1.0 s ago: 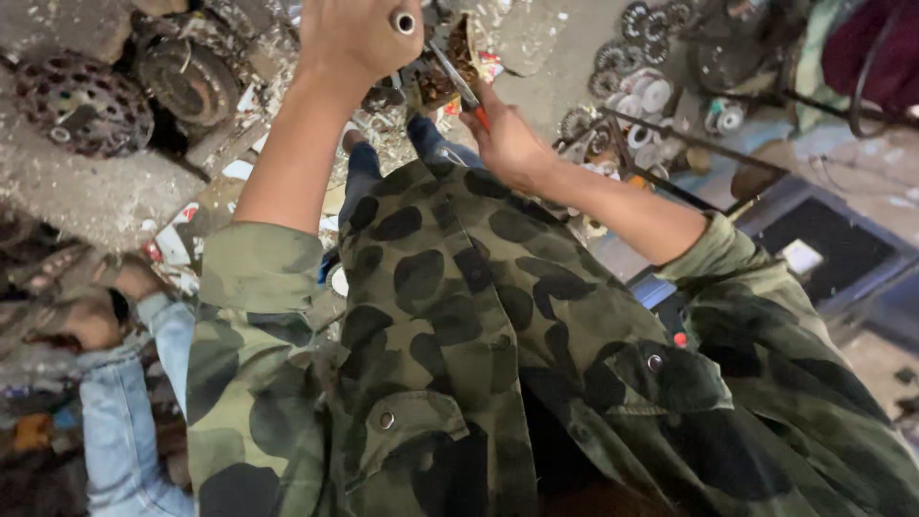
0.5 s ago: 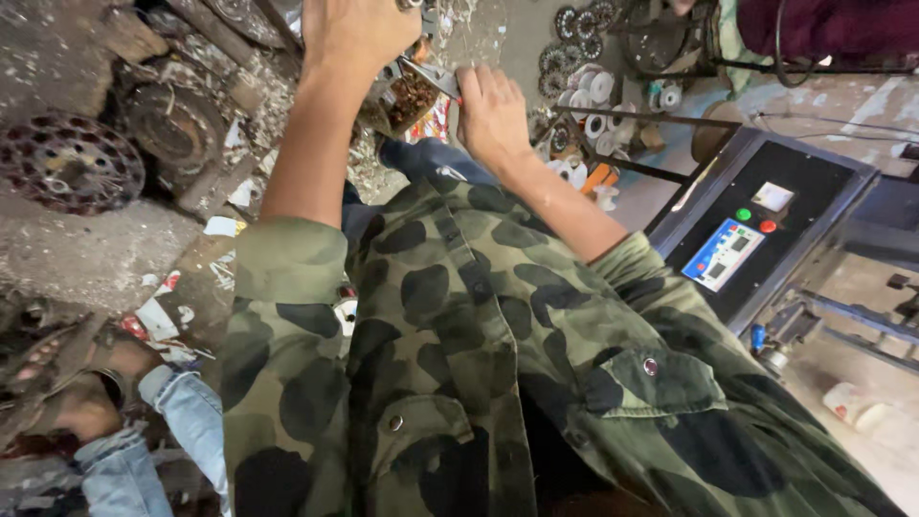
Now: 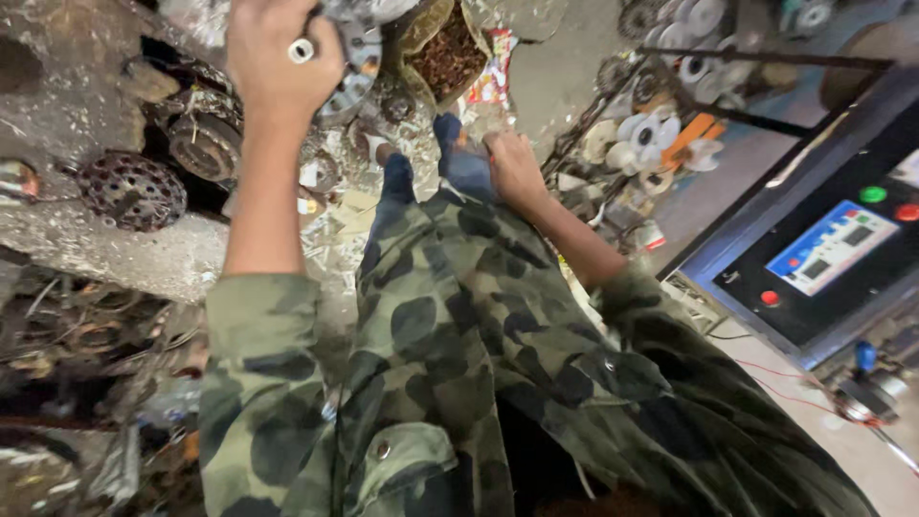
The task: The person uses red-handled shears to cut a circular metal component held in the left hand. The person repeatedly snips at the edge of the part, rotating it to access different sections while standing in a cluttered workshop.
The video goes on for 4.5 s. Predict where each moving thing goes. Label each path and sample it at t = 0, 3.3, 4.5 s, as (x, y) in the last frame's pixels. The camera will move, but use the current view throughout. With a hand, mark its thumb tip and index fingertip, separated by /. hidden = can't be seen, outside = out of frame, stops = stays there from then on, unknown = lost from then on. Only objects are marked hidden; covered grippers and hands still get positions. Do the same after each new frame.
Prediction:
red-handled pliers: (474, 146) (423, 107) (415, 60)
round metal stator with shaft: (330, 65) (351, 67) (330, 67)
left hand: (303, 28)/outside (340, 24)/(328, 29) (317, 35)/outside
right hand: (491, 153)/(482, 135) (421, 134)/(428, 142) (406, 99)/(409, 72)

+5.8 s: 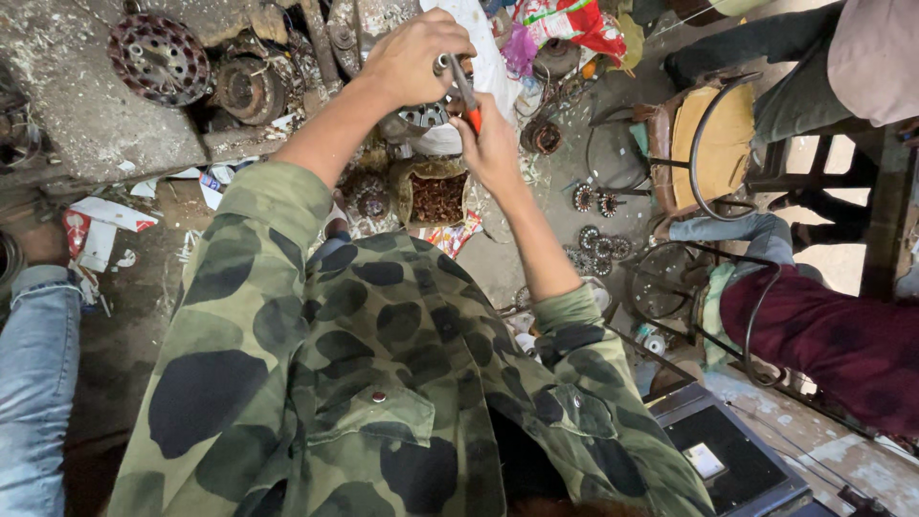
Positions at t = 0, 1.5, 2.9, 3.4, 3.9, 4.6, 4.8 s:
red-handled pliers: (468, 99) (482, 151) (483, 152) (477, 234) (489, 245) (473, 194) (469, 176)
round metal stator with shaft: (428, 89) (439, 81) (438, 87) (421, 96) (423, 99) (408, 88) (400, 92)
left hand: (440, 71)/(464, 56) (454, 114)/(479, 61) (474, 75)/(477, 68) (434, 66)/(430, 69) (441, 65)/(440, 39) (424, 62)/(432, 41) (420, 60)/(425, 47)
right hand: (454, 120)/(467, 99) (490, 167)/(471, 166) (490, 165)/(489, 151) (476, 243)/(479, 230) (485, 248)/(483, 245) (471, 208)/(466, 210) (466, 187)/(467, 186)

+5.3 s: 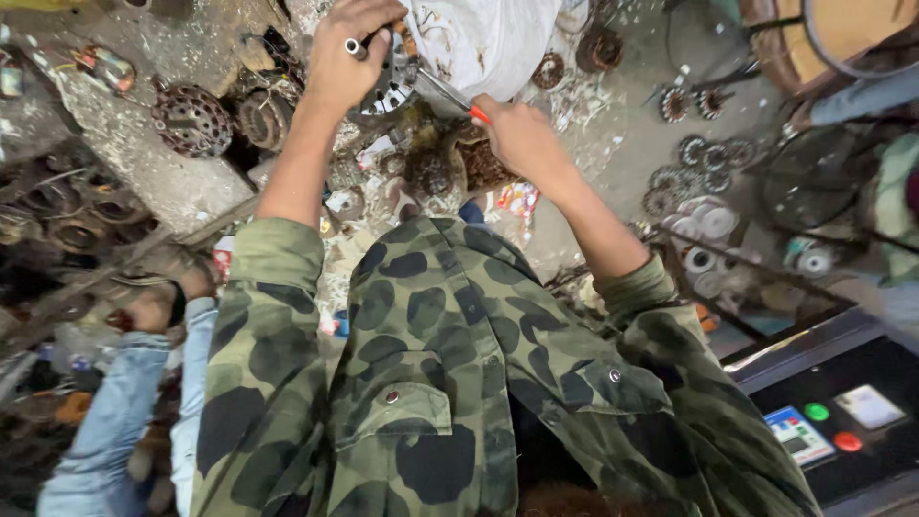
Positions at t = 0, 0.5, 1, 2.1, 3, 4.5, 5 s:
red-handled pliers: (465, 105) (450, 89) (474, 128) (464, 110) (456, 120) (467, 99) (465, 92)
round metal stator with shaft: (378, 73) (380, 78) (379, 73) (384, 75) (394, 70) (399, 45) (404, 44)
left hand: (383, 34)/(397, 10) (377, 44)/(406, 19) (363, 41)/(397, 12) (368, 44)/(399, 9) (380, 39)/(402, 11) (392, 31)/outside (395, 28)/outside
right hand: (481, 120)/(480, 103) (481, 110)/(462, 84) (473, 140)/(470, 127) (466, 124)/(465, 126) (464, 137)/(463, 112) (480, 112)/(471, 85) (480, 104)/(467, 77)

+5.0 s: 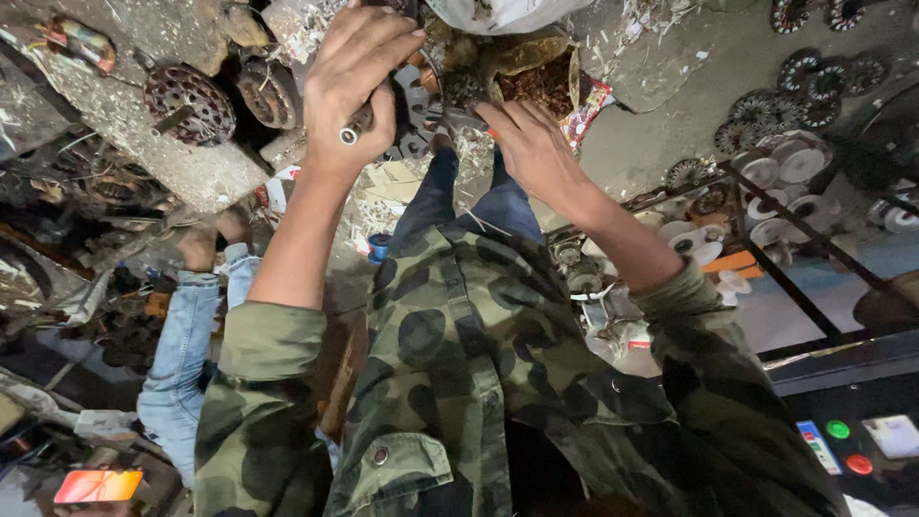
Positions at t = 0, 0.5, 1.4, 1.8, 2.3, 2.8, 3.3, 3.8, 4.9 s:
red-handled pliers: (480, 124) (480, 136) (464, 171) (455, 164) (461, 154) (459, 149) (464, 100) (530, 176) (471, 170)
round metal stator with shaft: (393, 109) (394, 126) (382, 158) (381, 143) (385, 147) (385, 150) (394, 161) (389, 148) (394, 133)
left hand: (381, 87)/(412, 38) (379, 105)/(410, 64) (362, 115)/(403, 80) (363, 110)/(407, 74) (370, 112)/(416, 76) (369, 116)/(411, 83) (377, 125)/(419, 90) (378, 118)/(408, 77) (383, 104)/(418, 75)
right hand: (498, 137)/(482, 107) (513, 169)/(500, 148) (467, 169)/(465, 178) (459, 184)/(448, 175) (460, 174)/(470, 161) (466, 166)/(472, 147) (475, 120)/(473, 89) (532, 180)/(542, 156) (470, 186)/(457, 179)

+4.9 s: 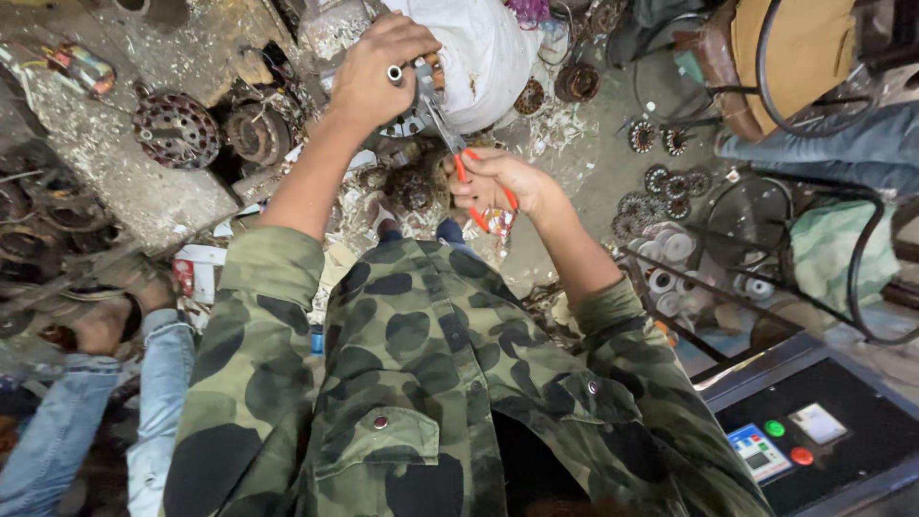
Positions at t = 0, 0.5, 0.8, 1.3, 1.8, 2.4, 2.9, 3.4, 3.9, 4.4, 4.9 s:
red-handled pliers: (457, 151) (441, 136) (441, 146) (527, 201) (527, 230) (490, 200) (448, 175) stops
right hand: (456, 162)/(443, 162) (459, 152)/(455, 129) (458, 161)/(453, 141) (515, 206)/(515, 199) (516, 230)/(517, 222) (492, 211)/(481, 210) (453, 187)/(439, 193) (457, 183)/(445, 192) (460, 185)/(446, 192) (453, 181)/(435, 185) (447, 183)/(444, 180)

